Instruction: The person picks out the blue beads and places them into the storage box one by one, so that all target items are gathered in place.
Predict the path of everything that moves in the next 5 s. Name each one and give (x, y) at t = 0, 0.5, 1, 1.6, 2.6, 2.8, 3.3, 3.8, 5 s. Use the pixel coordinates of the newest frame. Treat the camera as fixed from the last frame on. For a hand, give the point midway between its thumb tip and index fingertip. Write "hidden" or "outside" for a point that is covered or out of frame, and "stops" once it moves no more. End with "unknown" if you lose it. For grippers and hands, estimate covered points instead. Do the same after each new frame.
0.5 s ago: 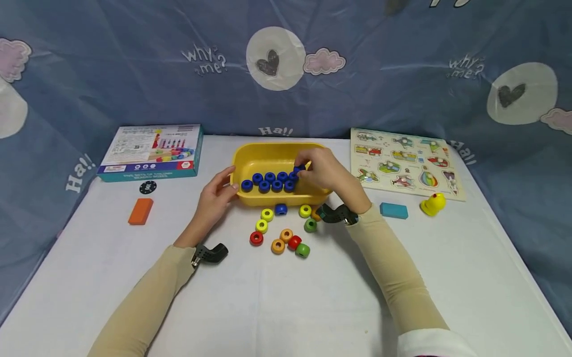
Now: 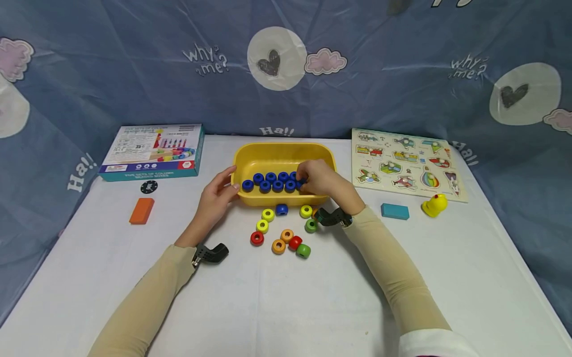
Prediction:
blue wooden bead: (282, 209) (282, 209) (282, 209) (282, 209) (282, 218) (281, 217) (279, 213) (307, 172) (306, 178)
right hand: (295, 184) (294, 184) (296, 177) (277, 214) (274, 223) (274, 221) (272, 213) (299, 172) (302, 174)

